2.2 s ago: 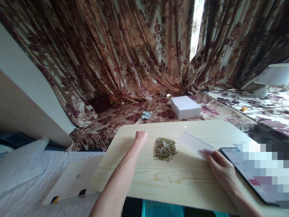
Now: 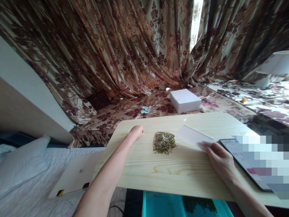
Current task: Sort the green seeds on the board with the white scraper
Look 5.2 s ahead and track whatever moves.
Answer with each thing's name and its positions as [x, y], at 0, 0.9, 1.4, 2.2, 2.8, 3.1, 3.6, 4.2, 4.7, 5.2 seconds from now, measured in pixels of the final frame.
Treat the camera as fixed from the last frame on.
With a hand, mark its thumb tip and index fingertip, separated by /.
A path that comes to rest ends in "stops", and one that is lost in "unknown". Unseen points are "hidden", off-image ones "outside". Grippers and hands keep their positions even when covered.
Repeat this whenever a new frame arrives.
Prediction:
white plastic scraper: [195, 137] [195, 137] [196, 138] [195, 143] [188, 148] [187, 148] [188, 149] [193, 151] stops
right hand: [204, 145]/[204, 145] [204, 145]/[203, 144] [205, 145]/[204, 144] [204, 150]/[203, 147] [198, 149]/[199, 151] [197, 148]/[197, 150] [199, 149]/[196, 149] [205, 152]/[202, 150] [203, 151]/[200, 150] [203, 151]/[200, 150]

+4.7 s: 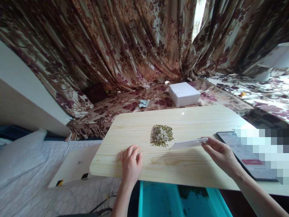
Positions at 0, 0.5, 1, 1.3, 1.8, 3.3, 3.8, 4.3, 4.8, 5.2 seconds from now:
white plastic scraper: [189, 143] [189, 143] [188, 145] [188, 146] [188, 146] [183, 141] [170, 144] [170, 147] [182, 158] [195, 176]
right hand: [201, 143]/[198, 142] [201, 143]/[197, 142] [200, 144]/[196, 142] [200, 145]/[196, 144] [200, 144]/[196, 143] [196, 143]/[193, 143] [183, 142]/[179, 142] [182, 143]/[180, 144] [192, 148]/[193, 151] [203, 161]/[207, 165]

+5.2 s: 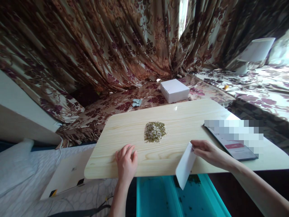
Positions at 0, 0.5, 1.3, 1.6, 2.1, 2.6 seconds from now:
white plastic scraper: [186, 165] [193, 157] [180, 138] [175, 130] [174, 128] [170, 127]
right hand: [192, 150]/[195, 154] [200, 146]/[197, 144] unknown

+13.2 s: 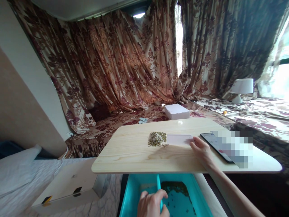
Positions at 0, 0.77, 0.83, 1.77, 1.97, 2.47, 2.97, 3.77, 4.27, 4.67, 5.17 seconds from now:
white plastic scraper: [179, 140] [180, 142] [181, 141] [180, 146] [180, 148] [184, 159] [182, 142] [178, 142] [178, 145] [181, 146] [180, 149]
teal divided plastic bin: [164, 197] hidden hidden hidden [163, 198] [162, 202] [162, 205] [162, 203] [162, 204] [162, 203] [162, 197]
right hand: [191, 142]/[188, 142] [192, 143]/[190, 143] [191, 142]/[190, 144] [192, 145]/[190, 146] [193, 149]/[191, 149] [198, 158]/[197, 157] [194, 145]/[191, 144] [190, 144]/[189, 145] [190, 146]/[187, 144] [193, 148]/[190, 147] [193, 150]/[191, 150]

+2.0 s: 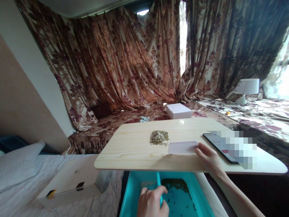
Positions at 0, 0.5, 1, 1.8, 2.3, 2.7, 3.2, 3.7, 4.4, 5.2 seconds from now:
white plastic scraper: [183, 148] [186, 158] [184, 142] [181, 141] [181, 144] [184, 146] [183, 148] [188, 160] [178, 139] [178, 138]
teal divided plastic bin: [164, 196] [164, 200] [164, 202] [164, 201] [164, 202] [164, 201] [163, 195] [164, 197] [164, 201] [164, 199]
left hand: [161, 203]/[167, 192] [161, 203]/[167, 191] [161, 201]/[167, 192] [161, 202]/[167, 192] [160, 201]/[166, 192] [161, 202]/[166, 191] [161, 204]/[166, 192] [160, 203]/[157, 175] stops
right hand: [196, 149]/[194, 149] [201, 158]/[200, 157] [197, 145]/[194, 143] [193, 144]/[192, 145] [193, 146]/[190, 144] [196, 148]/[193, 146] [196, 149]/[194, 150] [201, 157]/[200, 158] [190, 142]/[186, 140] [190, 140]/[186, 138]

